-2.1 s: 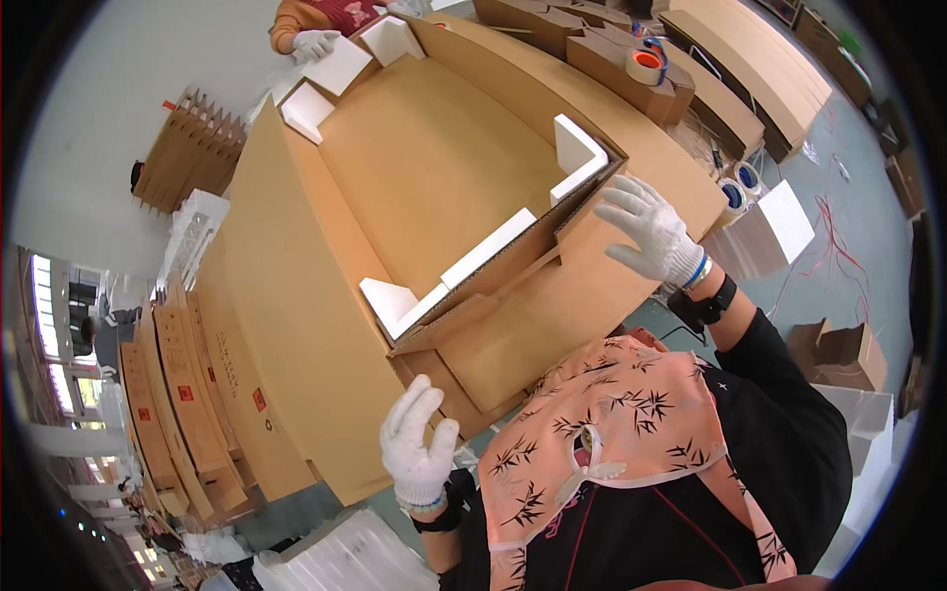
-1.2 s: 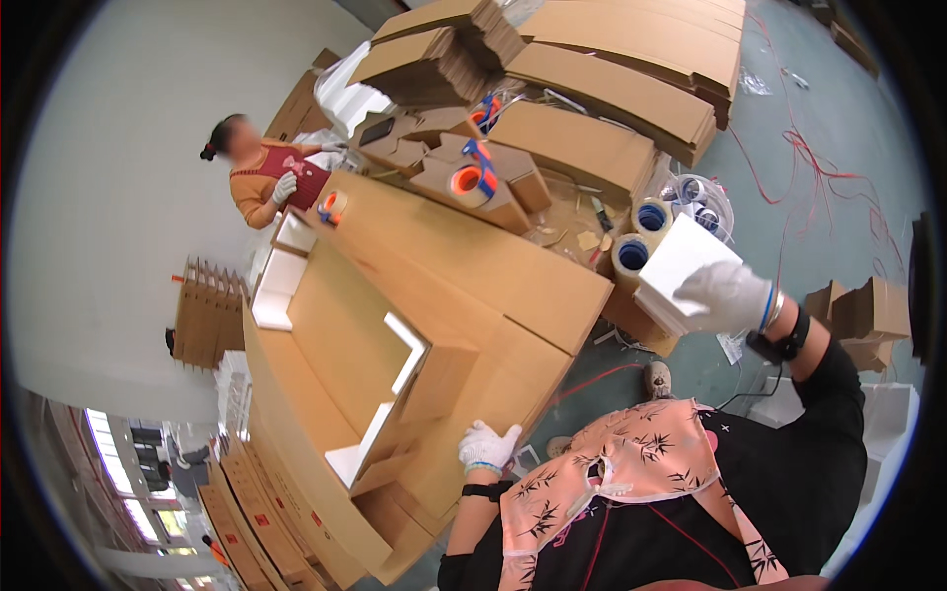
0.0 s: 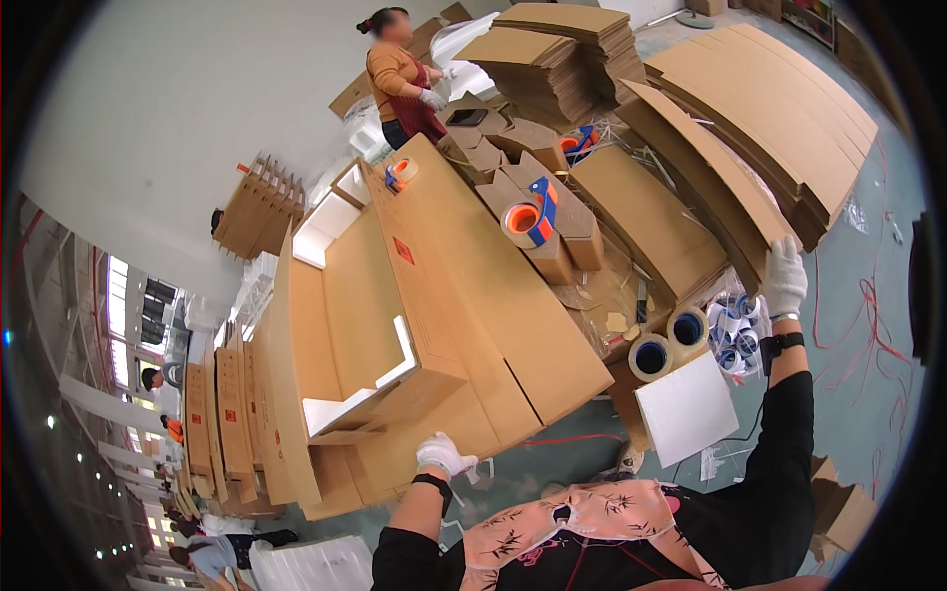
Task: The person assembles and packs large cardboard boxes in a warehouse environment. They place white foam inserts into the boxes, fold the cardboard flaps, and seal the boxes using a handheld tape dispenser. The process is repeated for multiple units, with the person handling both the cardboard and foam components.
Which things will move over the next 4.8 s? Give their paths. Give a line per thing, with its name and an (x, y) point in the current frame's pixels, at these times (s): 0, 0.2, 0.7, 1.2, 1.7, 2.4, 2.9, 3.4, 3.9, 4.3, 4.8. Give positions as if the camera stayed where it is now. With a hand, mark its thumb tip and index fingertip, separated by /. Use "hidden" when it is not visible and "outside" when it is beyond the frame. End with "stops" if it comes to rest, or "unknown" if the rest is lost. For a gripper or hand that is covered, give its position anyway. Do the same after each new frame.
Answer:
long cardboard strip with end flaps: (710, 170) (741, 155) (654, 155) (414, 377) (357, 373) (345, 350) (380, 361) (401, 374) (402, 389) (397, 393) (393, 394)
left hand: (475, 463)/(438, 439) (475, 460)/(441, 441) (441, 440)/(445, 427) (255, 447)/(265, 422) (250, 460)/(253, 448) (264, 442)/(260, 436) (276, 417)/(269, 406) (301, 402)/(310, 403) (329, 408)/(323, 400) (347, 443)/(333, 420) (351, 440)/(340, 427)
right hand: (773, 255)/(778, 247) (814, 260)/(816, 249) (801, 406)/(783, 393) (505, 483)/(523, 470) (333, 422)/(351, 349) (335, 322)/(336, 305) (398, 339)/(386, 312) (412, 328)/(407, 301) (413, 375)/(421, 371) stops

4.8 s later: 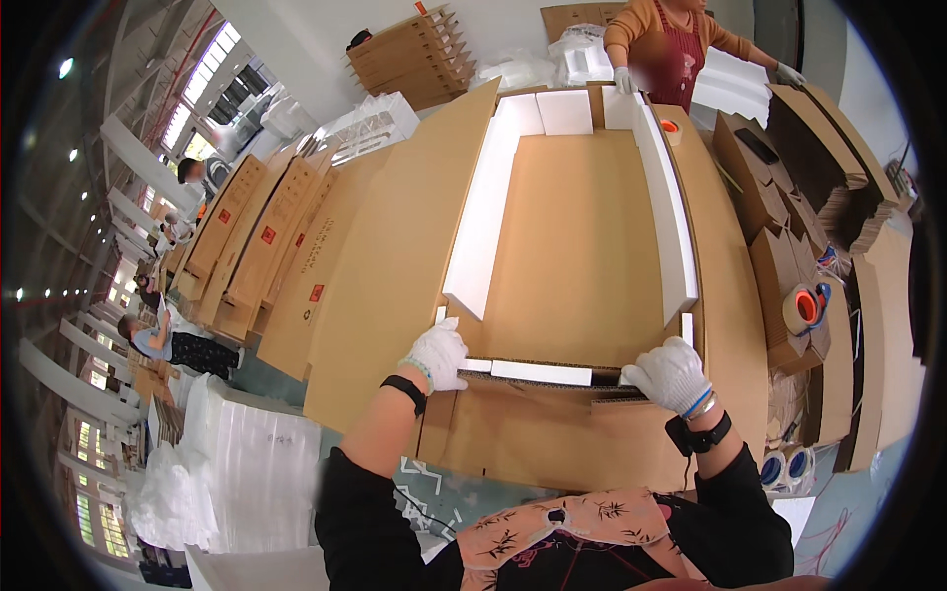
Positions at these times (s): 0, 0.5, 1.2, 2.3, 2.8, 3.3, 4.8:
long cardboard strip with end flaps: (559, 365) (520, 356) stops
large white foam sheet: hidden outside outside outside outside (159, 580) (527, 229)
left hand: (466, 388)/(454, 360) (445, 522)/(417, 493) outside outside unknown
right hand: (631, 372)/(652, 378) (648, 337)/(651, 327) (432, 547)/(422, 530) (478, 528)/(484, 512) (473, 543)/(477, 523) (468, 536)/(459, 512) (603, 331)/(576, 300)

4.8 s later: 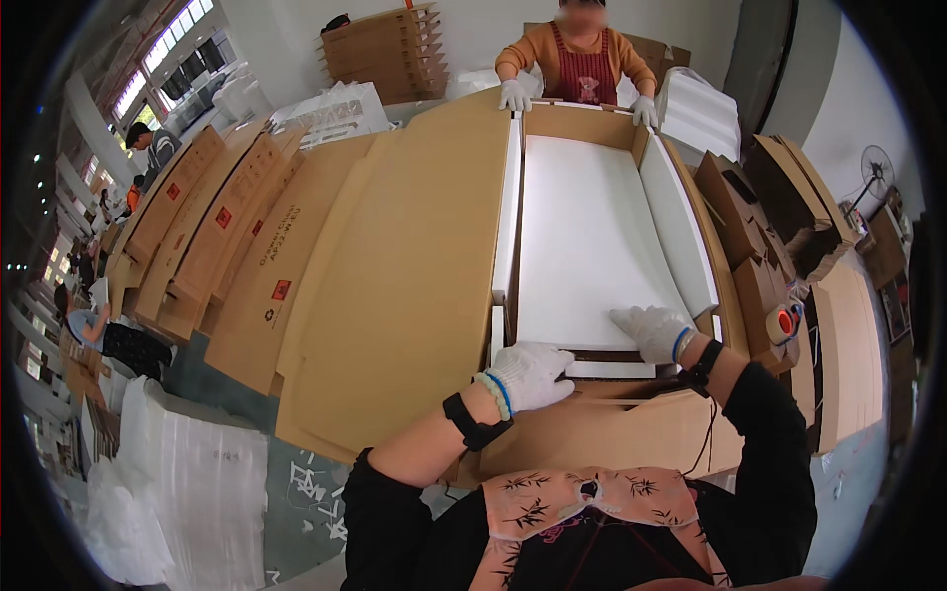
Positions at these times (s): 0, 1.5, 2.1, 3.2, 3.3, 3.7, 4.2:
large printed cardboard box: (584, 259) (584, 259) (577, 260) (198, 213) stops
large white foam sheet: (584, 244) (631, 257) hidden hidden hidden hidden hidden
left hand: (567, 382)/(560, 371) (402, 527)/(398, 518) (445, 482)/(444, 478) (415, 480)/(415, 479) (409, 481)/(409, 479) (407, 474)/(407, 475) (400, 469)/(398, 475)
right hand: (647, 344)/(620, 315) (653, 370)/(636, 340) (623, 478)/(628, 450) (501, 478)/(499, 438) (496, 482)/(493, 438) (490, 487)/(477, 447) (491, 426)/(505, 424)

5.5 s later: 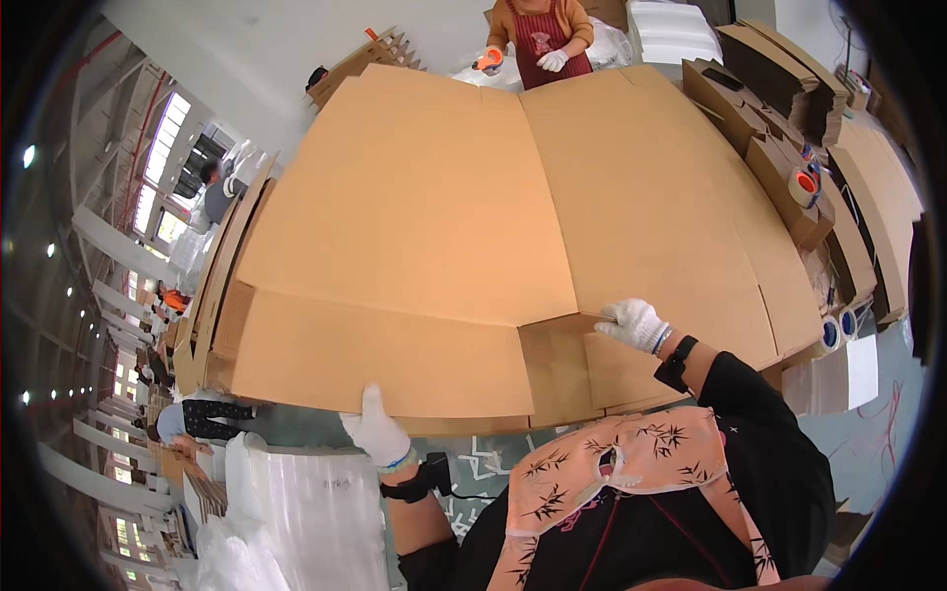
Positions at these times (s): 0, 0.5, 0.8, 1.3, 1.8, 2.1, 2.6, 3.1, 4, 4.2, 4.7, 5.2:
large printed cardboard box: (540, 236) (708, 208) (713, 216) (692, 240) (707, 230) (698, 211) (707, 211) (707, 216) (664, 221) (664, 224) (666, 228) (692, 226)
orange and blue tape dispenser: (805, 185) (805, 185) (805, 185) (805, 185) (805, 185) (805, 185) (805, 185) (805, 185) (800, 192) (798, 227) (782, 252) (705, 295)
left hand: (373, 387)/(363, 372) (701, 356)/(707, 277) (710, 368)/(721, 313) (573, 302)/(571, 318) (566, 300)/(574, 312) (581, 293)/(584, 308) (589, 292)/(594, 309) (577, 300)/(550, 271) (585, 313)/(589, 265) (584, 316)/(589, 267) (587, 311)/(593, 263) (613, 296)/(610, 257)
right hand: (601, 325)/(605, 314) (630, 312)/(630, 298) (642, 301)/(642, 286) (682, 279)/(685, 265) (780, 269)/(794, 259) (790, 256)/(800, 250) (782, 282)/(771, 267) (748, 277)/(754, 265) (810, 200)/(809, 205) (809, 231)/(801, 217) (784, 239)/(772, 231) (713, 348)/(701, 335)

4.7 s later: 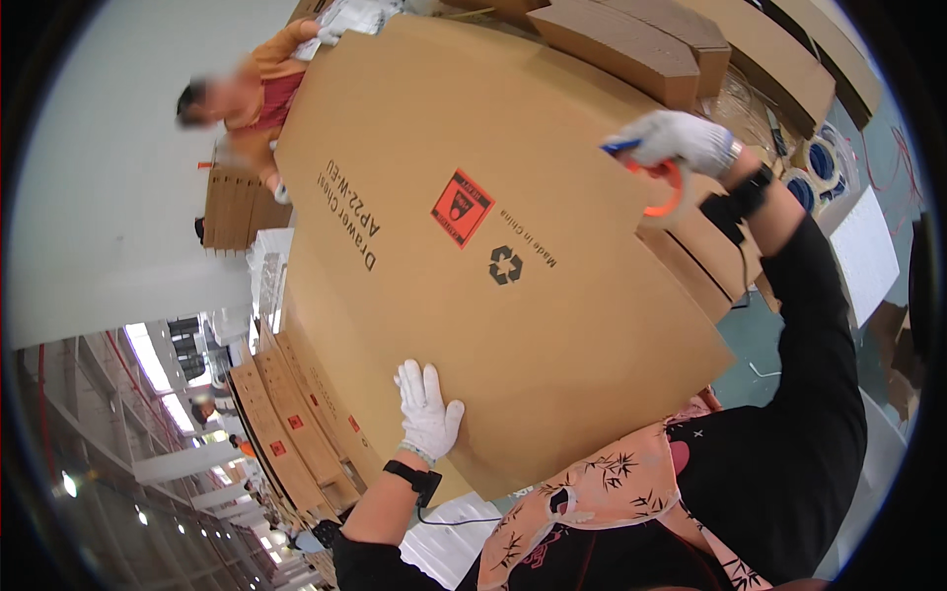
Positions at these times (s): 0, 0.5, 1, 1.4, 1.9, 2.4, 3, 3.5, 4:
large printed cardboard box: (481, 259) (486, 286) (475, 350) (487, 386) (484, 399) (480, 346) (443, 328) (443, 263) (441, 237)
orange and blue tape dispenser: (656, 180) (561, 325) (488, 414) (451, 454) (418, 374) (595, 497) (760, 273) (645, 39) (635, 21)
left hand: (456, 405)/(428, 368) (461, 392)/(435, 356) (439, 390)/(438, 352) (447, 394)/(444, 356) (450, 423)/(443, 387) (433, 378)/(445, 361) (502, 498)/(450, 477) (432, 507)/(434, 497) (451, 493)/(443, 494)
right hand: (647, 164)/(623, 157) (601, 385)/(588, 362) (556, 391)/(556, 363) (459, 442)/(458, 418) (432, 409)/(434, 394) (604, 503)/(601, 473) (762, 282)/(748, 269) (663, 48)/(663, 50) (643, 11)/(659, 3)

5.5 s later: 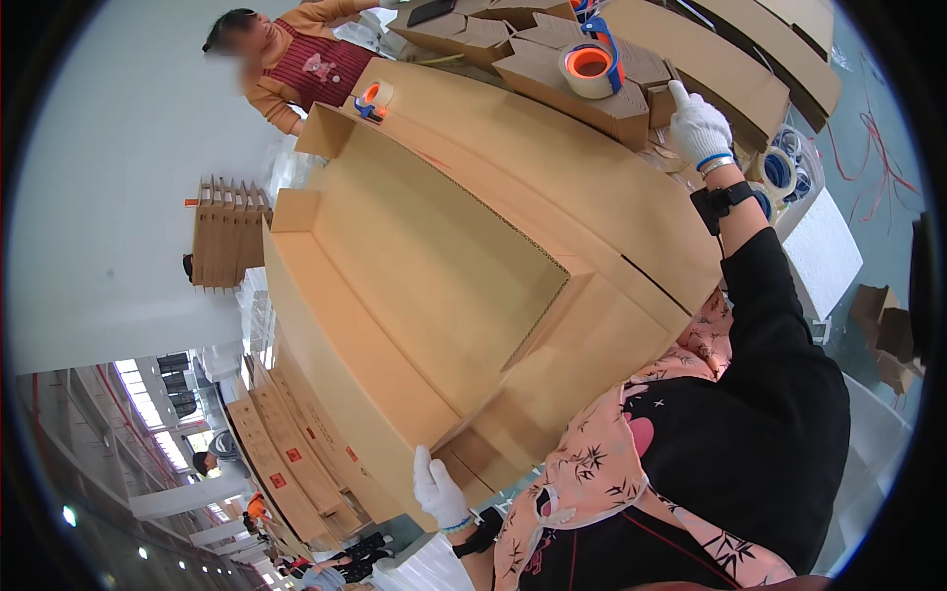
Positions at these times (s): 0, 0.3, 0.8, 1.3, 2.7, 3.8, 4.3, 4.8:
large printed cardboard box: (422, 281) (425, 278) (426, 274) (404, 303) (384, 345) (416, 329) (435, 326) (446, 280)
small cardboard corner piece: hidden hidden (555, 201) (559, 154) (502, 350) (469, 350) (554, 298) (536, 310)
left hand: (435, 463)/(424, 451) (447, 466)/(426, 458) (447, 463)/(411, 458) (437, 466)/(406, 448) (423, 435)/(391, 414) (419, 443)/(393, 426) (419, 445)/(392, 427) (416, 452)/(392, 433)
right hand: (681, 113)/(674, 85) (687, 119)/(692, 112) (577, 227)/(596, 234) (593, 180)/(583, 175) (509, 314)/(510, 298) (467, 318)/(464, 316) (559, 274)/(562, 265) (528, 226)/(516, 226)

